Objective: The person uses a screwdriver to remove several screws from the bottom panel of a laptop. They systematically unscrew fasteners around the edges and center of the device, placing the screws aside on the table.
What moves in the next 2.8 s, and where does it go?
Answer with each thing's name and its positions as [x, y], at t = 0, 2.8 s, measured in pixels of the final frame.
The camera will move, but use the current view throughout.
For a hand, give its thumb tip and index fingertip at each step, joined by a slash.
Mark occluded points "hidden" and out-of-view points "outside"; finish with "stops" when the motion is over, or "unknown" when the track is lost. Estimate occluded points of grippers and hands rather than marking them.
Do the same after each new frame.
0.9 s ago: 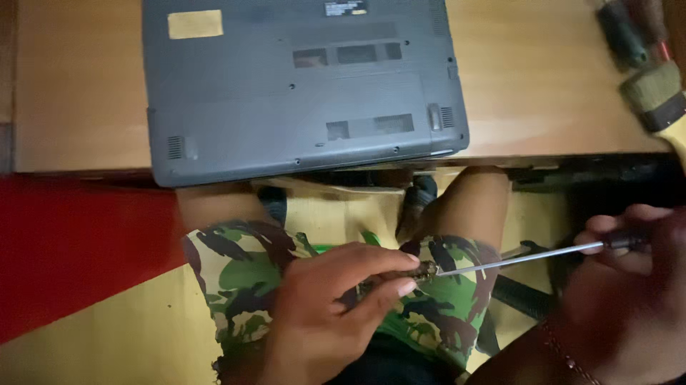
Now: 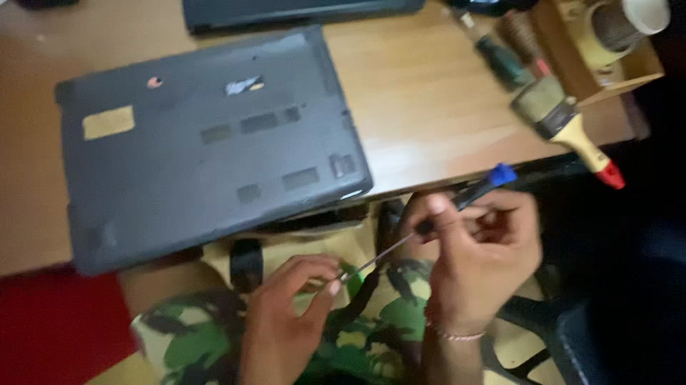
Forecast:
long screwdriver with black and blue handle: [413, 234] [442, 229]
left hand: [336, 288]/[338, 291] [185, 271]/[195, 262]
right hand: [435, 198]/[471, 211] [512, 193]/[479, 170]

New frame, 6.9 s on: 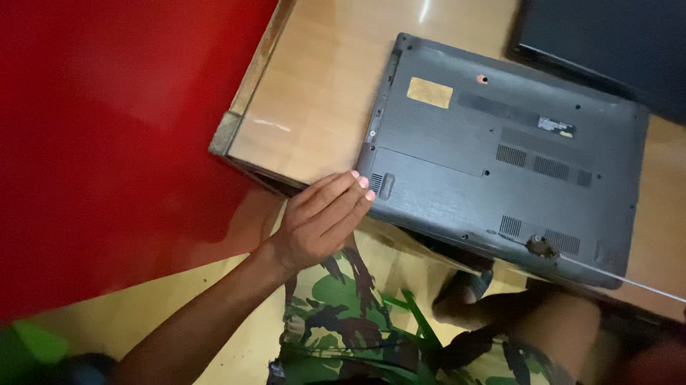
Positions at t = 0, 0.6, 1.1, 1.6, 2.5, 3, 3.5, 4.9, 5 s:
gray laptop with yellow sticker: [504, 160] [506, 157] [499, 154] [502, 153] [478, 153] [498, 147] stops
long screwdriver with black and blue handle: hidden hidden [645, 297] outside outside outside outside outside outside
left hand: [363, 220]/[374, 204] [368, 215]/[388, 199] [375, 207]/[395, 194] [411, 256]/[398, 197] [445, 225]/[511, 201] [539, 206]/[564, 186] [541, 224]/[581, 201] [592, 246]/[628, 250] [563, 241]/[623, 253]

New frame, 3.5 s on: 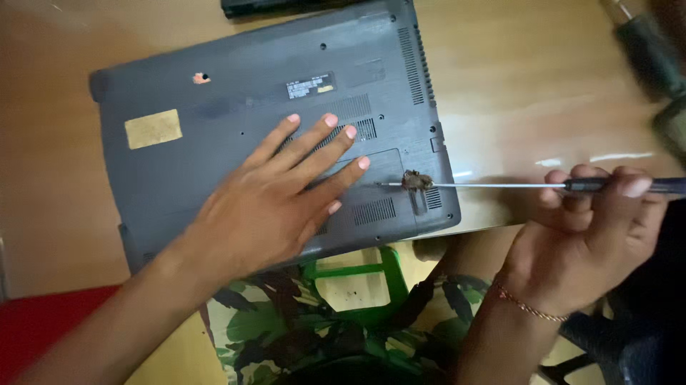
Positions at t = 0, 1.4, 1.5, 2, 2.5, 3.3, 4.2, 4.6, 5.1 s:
gray laptop with yellow sticker: [273, 139] [273, 139] [273, 139] [273, 139] [273, 139] [277, 148] [269, 156] [269, 165] [269, 165]
long screwdriver with black and blue handle: [538, 185] [557, 187] [557, 189] [601, 211] [665, 268] [670, 278] [645, 265] [626, 260] [615, 256]
left hand: [339, 212]/[363, 168] [396, 212]/[435, 198] [380, 211]/[435, 200] [417, 196]/[431, 207] [390, 203]/[439, 196] [387, 203]/[422, 198] [398, 244]/[392, 227] [395, 229]/[386, 235] [392, 239]/[388, 233]
right hand: [643, 184]/[616, 187] [664, 195]/[636, 187] [662, 198]/[635, 190] outside/[682, 217] outside outside outside outside outside

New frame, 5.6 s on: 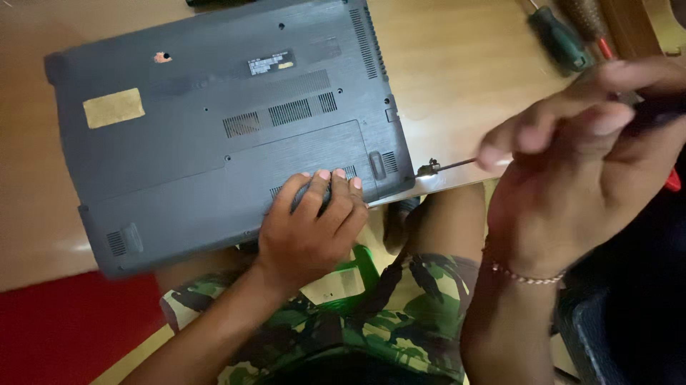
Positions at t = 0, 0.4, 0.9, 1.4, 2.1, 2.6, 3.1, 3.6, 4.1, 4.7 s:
long screwdriver with black and blue handle: [525, 148] [528, 144] [530, 147] [521, 164] [515, 164] [539, 140] [523, 145] [545, 209] [521, 229] [539, 233]
right hand: [623, 112]/[606, 84] [604, 141]/[581, 104] [552, 100]/[569, 89] [534, 147]/[582, 133] [540, 172]/[533, 155] [501, 116]/[599, 34] [542, 128]/[591, 96] [554, 204]/[563, 169] [553, 260]/[545, 242] [589, 268]/[564, 241]

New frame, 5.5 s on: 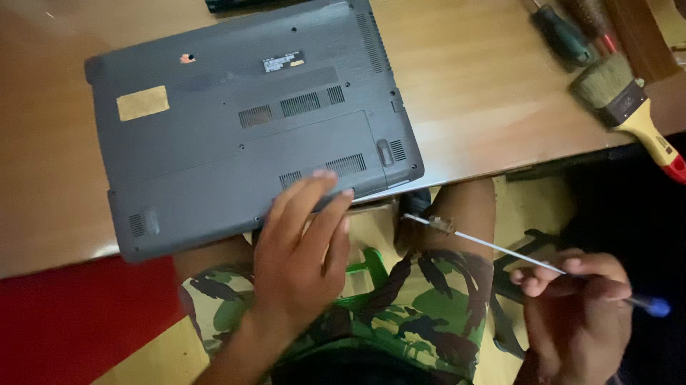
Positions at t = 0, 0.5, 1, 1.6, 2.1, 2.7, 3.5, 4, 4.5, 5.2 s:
long screwdriver with black and blue handle: [534, 262] [457, 287] [413, 329] [389, 347] [503, 207] [486, 140] [430, 131] stops
left hand: [343, 223]/[349, 196] [348, 276]/[343, 256] [329, 289]/[338, 285] [339, 319]/[347, 298] [241, 267]/[244, 246] [204, 248]/[161, 210] [170, 242]/[190, 216] [161, 254]/[185, 218] [120, 314]/[151, 230] [157, 238]/[164, 202]
right hand: [616, 296]/[572, 274] [564, 292]/[522, 279] [516, 331]/[488, 305] [503, 352]/[472, 322] [530, 254]/[535, 227] [472, 174]/[479, 151] [498, 222]/[538, 164] [471, 225]/[430, 180] [343, 213]/[338, 171] [348, 212]/[322, 191]

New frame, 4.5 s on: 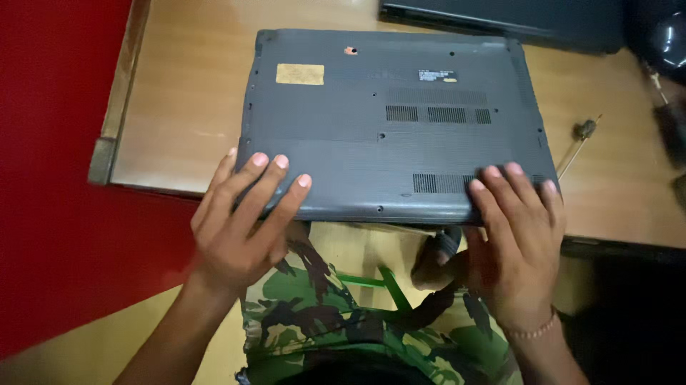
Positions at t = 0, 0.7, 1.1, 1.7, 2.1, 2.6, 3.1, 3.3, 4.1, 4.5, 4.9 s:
gray laptop with yellow sticker: [394, 126] [387, 126] [391, 122] [372, 139] [356, 169] [359, 178] [364, 178] [373, 183] [376, 182] [366, 183] [367, 189]
left hand: [285, 249]/[307, 186] [287, 193]/[309, 165] [304, 201]/[318, 166] [283, 234]/[304, 200] [254, 260]/[276, 220] [282, 308]/[276, 226] [321, 295]/[287, 221] [355, 211]/[307, 207] [371, 129]/[350, 68] [285, 133]/[275, 101] [309, 269]/[342, 241]
right hand: [470, 227]/[475, 189] [464, 228]/[445, 202] [462, 223]/[447, 199] [503, 165]/[488, 150] [439, 67]/[459, 101] [433, 79]/[437, 96] [454, 73]/[451, 94] [463, 71]/[459, 94] [459, 82]/[454, 100] [454, 78]/[455, 97] [471, 99]/[484, 122]

